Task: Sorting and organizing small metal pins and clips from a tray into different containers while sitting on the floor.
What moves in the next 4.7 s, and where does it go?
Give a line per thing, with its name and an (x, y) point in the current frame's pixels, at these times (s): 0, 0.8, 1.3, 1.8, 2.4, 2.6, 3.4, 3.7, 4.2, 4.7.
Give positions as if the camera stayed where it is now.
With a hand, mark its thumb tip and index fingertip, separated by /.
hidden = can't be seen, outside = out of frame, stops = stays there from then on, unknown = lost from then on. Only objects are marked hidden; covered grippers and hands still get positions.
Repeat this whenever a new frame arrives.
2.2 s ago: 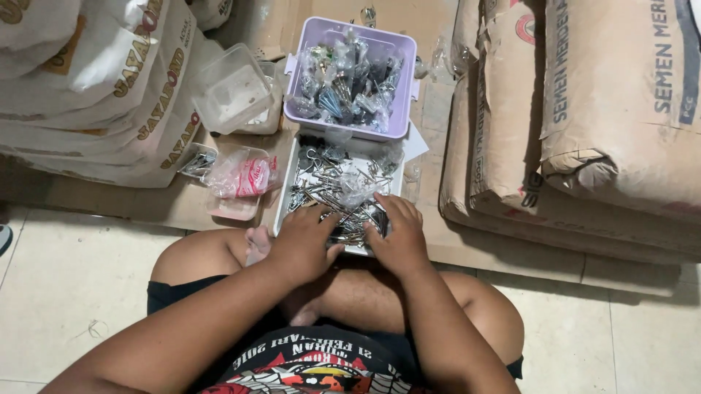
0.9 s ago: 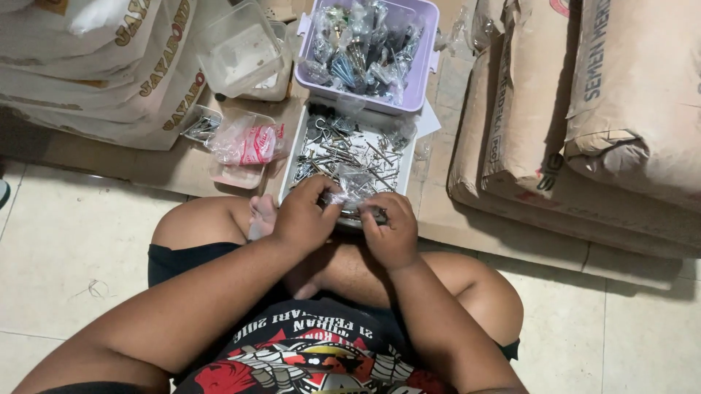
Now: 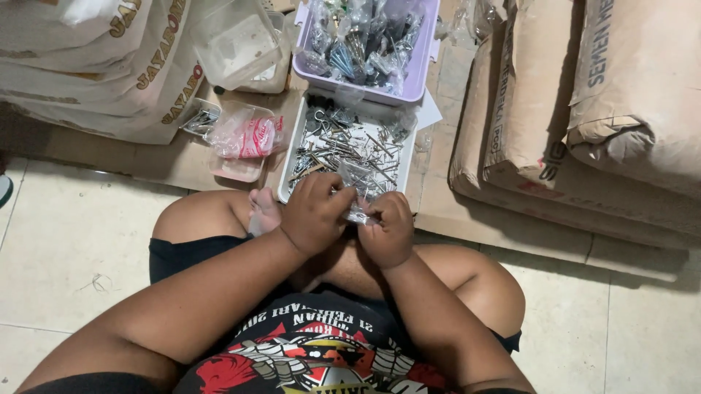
small clear plastic bag: (360, 197) (345, 191) (343, 197) (352, 198) (355, 196) (347, 201) (339, 200) (355, 199) (355, 205) (357, 205)
left hand: (347, 201)/(350, 189) (335, 178)/(323, 171) (325, 186)/(316, 184) (344, 202)/(334, 183) (341, 191)/(343, 199) (344, 198)/(325, 198) (324, 195)/(325, 183) (338, 201)/(342, 189) (332, 209)/(332, 200) (335, 207)/(333, 197)
right hand: (366, 198)/(371, 212) (365, 203)/(367, 207) (354, 209)/(363, 223) (365, 198)/(374, 203) (365, 197)/(368, 201) (368, 202)/(366, 207) (344, 213)/(356, 216) (361, 195)/(375, 201) (368, 202)/(379, 210) (372, 201)/(376, 202)

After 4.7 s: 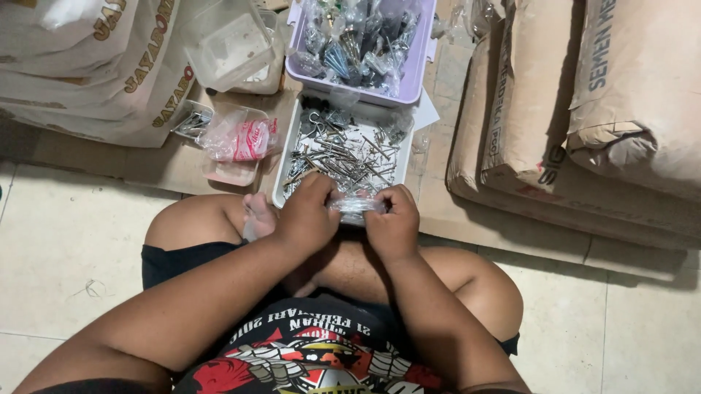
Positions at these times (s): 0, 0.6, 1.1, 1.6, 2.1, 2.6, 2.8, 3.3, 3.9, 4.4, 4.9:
small clear plastic bag: (356, 205) (353, 196) (353, 199) (346, 196) (351, 197) (356, 189) (359, 184) (359, 180) (369, 134) (367, 136) (361, 135)
left hand: (333, 207)/(332, 197) (334, 192)/(335, 192) (332, 198)/(325, 191) (334, 204)/(336, 194) (338, 214)/(345, 207) (339, 200)/(341, 193) (339, 195)/(343, 187) (341, 190)/(339, 179) (345, 149)/(357, 132) (344, 154)/(348, 146) (313, 177)/(312, 160)
right hand: (371, 201)/(375, 202) (373, 192)/(371, 191) (366, 197)/(373, 194) (356, 201)/(352, 200) (359, 208)/(358, 198) (367, 202)/(358, 192) (369, 196)/(366, 179) (384, 190)/(376, 175) (374, 140)/(382, 133) (369, 148)/(374, 136) (372, 191)/(377, 173)

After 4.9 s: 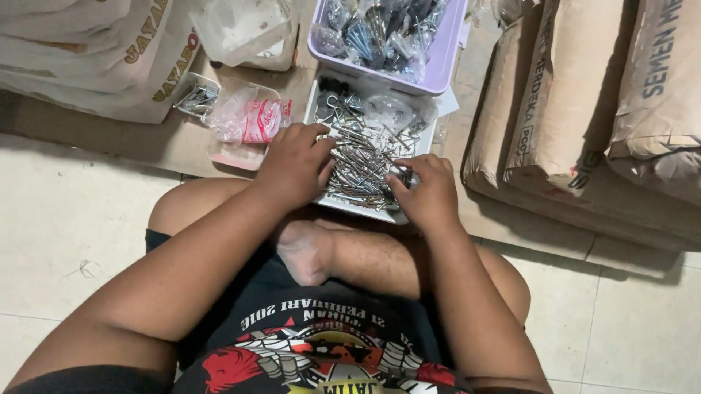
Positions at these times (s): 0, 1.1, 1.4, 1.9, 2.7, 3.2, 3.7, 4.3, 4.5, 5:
bunch of long metal nails: hidden hidden hidden hidden hidden hidden (356, 146) (336, 141) (323, 144) (331, 154)
left hand: (332, 162)/(332, 144) (334, 192)/(316, 142) (333, 185)/(318, 148) (332, 183)/(329, 158) (349, 202)/(335, 174) (346, 188)/(334, 172) (351, 159)/(355, 137) (337, 143)/(336, 133) (321, 150)/(318, 137) (327, 160)/(328, 140)
right hand: (392, 180)/(398, 161) (357, 171)/(358, 160) (362, 172)/(365, 172) (396, 178)/(397, 169) (368, 172)/(370, 169) (369, 176)/(373, 170) (377, 170)/(383, 147) (385, 170)/(387, 157) (375, 174)/(376, 168) (374, 170)/(376, 173)

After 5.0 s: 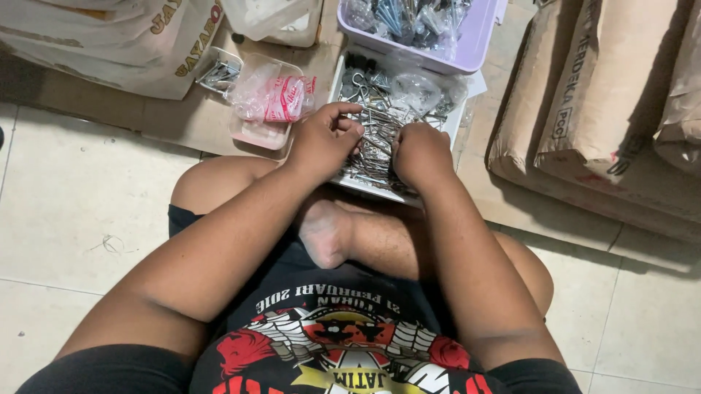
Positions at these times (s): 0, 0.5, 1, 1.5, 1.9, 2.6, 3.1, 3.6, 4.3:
bunch of long metal nails: (359, 125) (385, 137) (387, 139) (342, 112) (337, 111) (395, 139) (402, 137) (395, 148) (313, 113)
left hand: (356, 130)/(357, 110) (378, 135)/(379, 114) (379, 133)/(380, 115) (341, 118)/(339, 104) (333, 114)/(331, 102) (390, 138)/(394, 124) (396, 137)/(396, 122) (390, 152)/(393, 132) (312, 115)/(311, 92)
right hand: (398, 145)/(400, 150) (391, 149)/(388, 148) (393, 153)/(390, 153) (391, 138)/(392, 128) (364, 127)/(362, 122) (411, 149)/(399, 140) (404, 143)/(405, 140) (404, 148)/(403, 143) (430, 157)/(435, 146)

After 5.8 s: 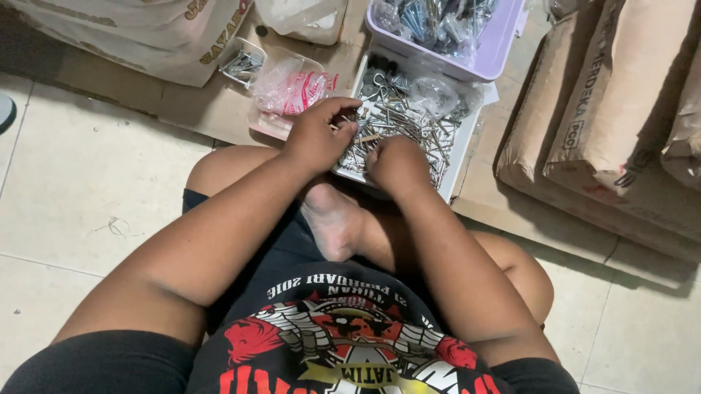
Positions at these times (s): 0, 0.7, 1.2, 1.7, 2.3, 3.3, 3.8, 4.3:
bunch of long metal nails: (353, 121) (385, 136) (385, 133) (385, 139) (383, 139) (334, 108) (330, 117) (345, 119)
left hand: (351, 128)/(358, 105) (382, 142)/(385, 114) (381, 139)/(385, 113) (384, 133)/(383, 108) (381, 131)/(378, 107) (331, 104)/(331, 77) (330, 108)/(334, 91) (344, 104)/(350, 89)
right hand: (373, 161)/(380, 166) (405, 139)/(404, 138) (406, 137)/(406, 132) (393, 147)/(390, 147) (392, 151)/(387, 150) (379, 162)/(380, 155) (381, 156)/(382, 145) (400, 156)/(398, 142)

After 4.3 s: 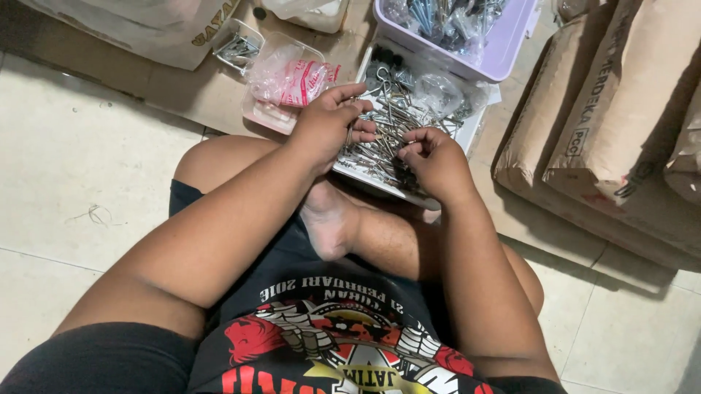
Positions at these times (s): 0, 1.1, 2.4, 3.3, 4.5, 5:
bunch of long metal nails: (354, 116) (356, 121) (373, 136) (346, 126) (392, 149) (391, 148)
left hand: (354, 101)/(361, 86) (358, 110)/(367, 92) (374, 118)/(382, 100) (350, 113)/(359, 93) (392, 123)/(408, 116) (386, 117)/(405, 113)
right hand: (407, 157)/(405, 142) (399, 145)/(400, 140) (398, 140)/(401, 133) (379, 133)/(381, 131) (415, 147)/(411, 144) (406, 140)/(403, 137)

